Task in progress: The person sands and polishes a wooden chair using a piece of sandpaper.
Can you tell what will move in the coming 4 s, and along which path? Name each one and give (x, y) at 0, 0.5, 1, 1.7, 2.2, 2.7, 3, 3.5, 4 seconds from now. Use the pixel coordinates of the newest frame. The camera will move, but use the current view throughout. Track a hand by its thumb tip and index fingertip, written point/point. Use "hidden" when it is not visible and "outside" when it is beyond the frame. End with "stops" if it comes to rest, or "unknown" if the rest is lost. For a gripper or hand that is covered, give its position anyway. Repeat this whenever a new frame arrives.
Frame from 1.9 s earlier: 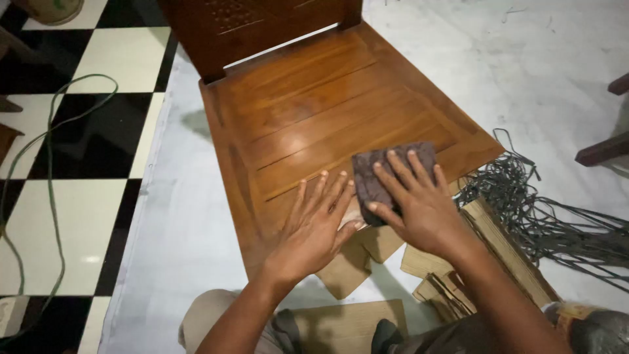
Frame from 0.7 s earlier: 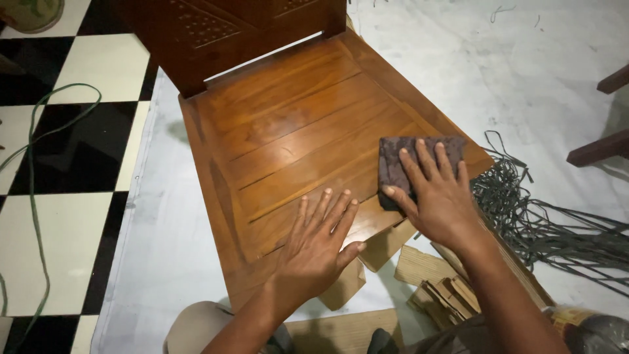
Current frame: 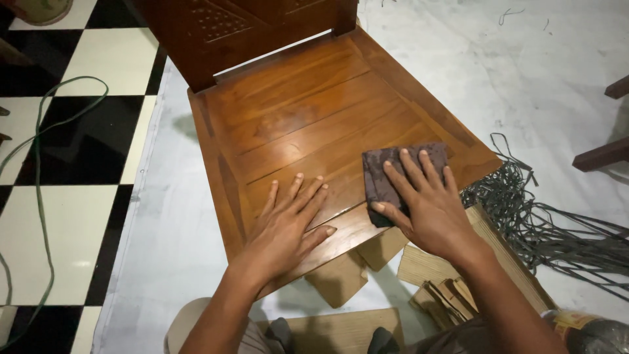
dark purple-gray sanding pad: (404, 183) (407, 176) (398, 160) (345, 176) (312, 184) (295, 183) (300, 170) (284, 190) (294, 185)
left hand: (331, 230)/(324, 186) (331, 230)/(328, 183) (327, 228)/(322, 177) (307, 218)/(300, 178) (279, 213)/(266, 176) (263, 214)/(251, 180) (253, 213)/(238, 178) (253, 214)/(238, 181) (262, 214)/(247, 179)
right hand: (379, 208)/(389, 163) (379, 198)/(389, 154) (368, 180)/(382, 139) (323, 208)/(329, 159) (292, 222)/(296, 170) (275, 219)/(278, 169) (275, 202)/(283, 154) (264, 228)/(267, 176) (278, 220)/(278, 170)

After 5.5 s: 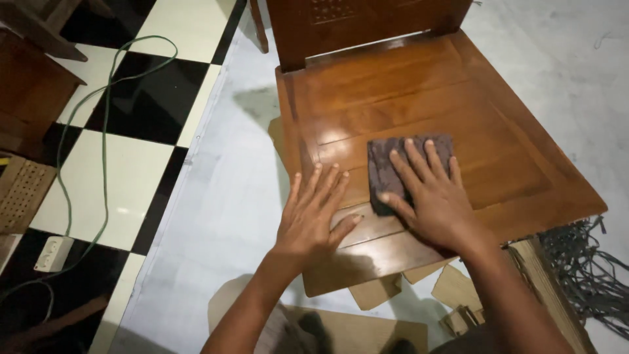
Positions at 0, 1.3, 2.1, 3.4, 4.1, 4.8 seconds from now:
dark purple-gray sanding pad: (410, 173) (379, 151) (376, 133) (327, 111) (370, 102) (399, 95)
left hand: (357, 219)/(344, 172) (359, 211)/(333, 163) (357, 174)/(330, 135) (337, 133)/(312, 101) (347, 137)/(318, 99) (346, 135)/(320, 97)
right hand: (384, 199)/(396, 153) (355, 182)/(360, 138) (355, 161)/(357, 120) (317, 142)/(310, 103) (349, 126)/(353, 91) (376, 115)/(382, 81)

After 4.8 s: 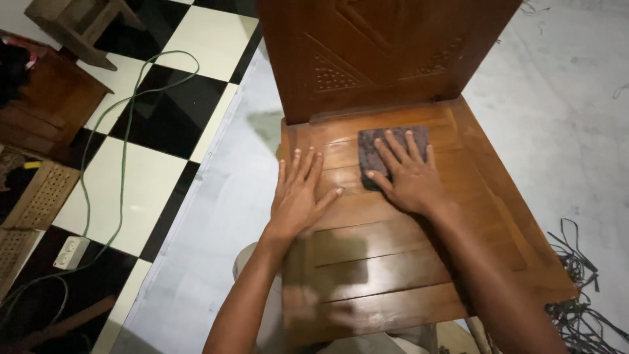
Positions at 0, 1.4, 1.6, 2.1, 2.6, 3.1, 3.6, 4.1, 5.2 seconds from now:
dark purple-gray sanding pad: (394, 156) (457, 163) (459, 173) (456, 159) (448, 154) (457, 133) (450, 130) (434, 131) (346, 181)
left hand: (339, 191)/(318, 153) (412, 199)/(402, 159) (412, 199)/(403, 158) (410, 200)/(401, 161) (404, 193)/(394, 155) (400, 191)/(386, 154) (401, 191)/(388, 154) (391, 183)/(379, 150) (337, 188)/(321, 155)
right hand: (370, 175)/(380, 140) (429, 177)/(445, 144) (435, 190)/(447, 153) (430, 173)/(445, 139) (422, 169)/(437, 134) (428, 142)/(448, 114) (429, 147)/(437, 120) (406, 141)/(422, 111) (329, 209)/(325, 169)

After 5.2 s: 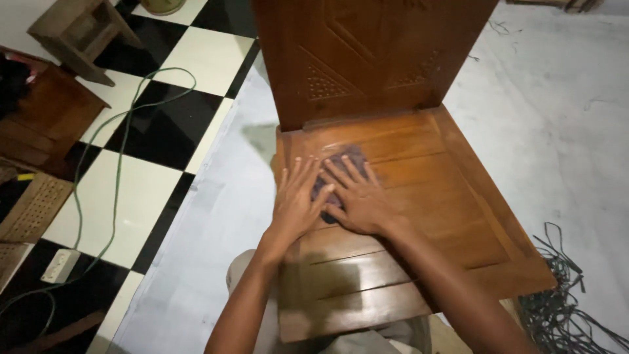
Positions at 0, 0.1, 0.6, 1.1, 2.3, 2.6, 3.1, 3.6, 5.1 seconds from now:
dark purple-gray sanding pad: (340, 181) (364, 179) (470, 202) (458, 152) (416, 213) (426, 181) (402, 148) (351, 149) (398, 139)
left hand: (331, 187)/(316, 157) (349, 190)/(336, 160) (396, 189)/(389, 160) (398, 195)/(390, 163) (340, 221)/(333, 185) (339, 221)/(327, 185) (339, 223)/(322, 180) (332, 210)/(311, 174) (336, 217)/(323, 181)
right hand: (324, 207)/(320, 170) (347, 201)/(350, 164) (438, 210)/(460, 178) (429, 156)/(448, 131) (397, 241)/(401, 194) (397, 192)/(415, 158) (374, 157)/(393, 128) (328, 165)/(336, 132) (372, 149)/(387, 121)

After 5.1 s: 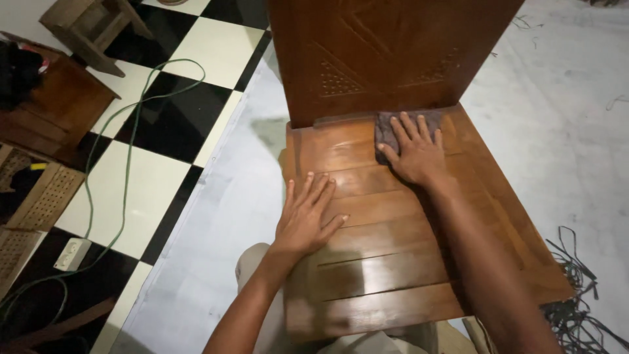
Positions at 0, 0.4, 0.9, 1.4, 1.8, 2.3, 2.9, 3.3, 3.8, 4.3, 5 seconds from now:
dark purple-gray sanding pad: (408, 137) (435, 171) (461, 147) (468, 141) (469, 142) (513, 225) (470, 201) (419, 196) (429, 194) (482, 208) (461, 221)
left hand: (344, 218)/(330, 180) (380, 202)/(370, 170) (418, 183)/(403, 147) (425, 190)/(410, 152) (419, 179)/(409, 156) (415, 194)/(410, 169) (377, 243)/(366, 202) (371, 238)/(361, 198) (369, 239)/(360, 200) stops
right hand: (381, 147)/(396, 117) (413, 187)/(423, 151) (436, 158)/(450, 127) (439, 149)/(456, 120) (442, 153)/(456, 123) (480, 232)/(502, 199) (438, 209)/(458, 175) (395, 217)/(405, 176) (405, 213)/(416, 172) (452, 219)/(472, 184) (434, 243)/(446, 197)

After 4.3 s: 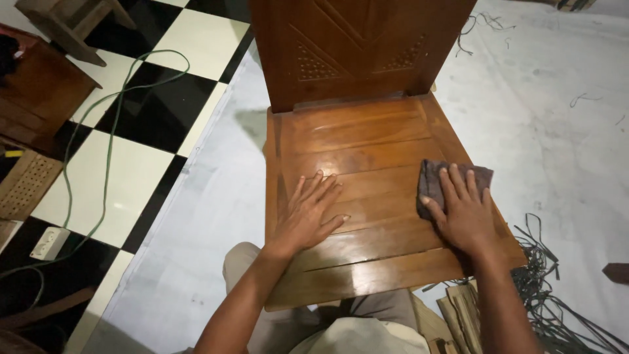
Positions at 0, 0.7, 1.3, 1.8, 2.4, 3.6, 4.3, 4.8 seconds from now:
dark purple-gray sanding pad: (453, 191) (433, 202) (424, 154) (408, 142) (406, 165) (447, 174) (412, 140) (394, 113)
left hand: (345, 219)/(338, 184) (346, 219)/(339, 185) (345, 215)/(337, 182) (343, 204)/(331, 173) (343, 206)/(334, 175) (344, 208)/(336, 180) (368, 165)/(351, 136) (365, 160)/(350, 135)
right hand: (425, 201)/(445, 169) (408, 223)/(420, 181) (394, 163)/(412, 132) (380, 154)/(396, 123) (383, 179)/(395, 144) (418, 184)/(437, 153) (389, 153)/(401, 122) (365, 120)/(383, 94)

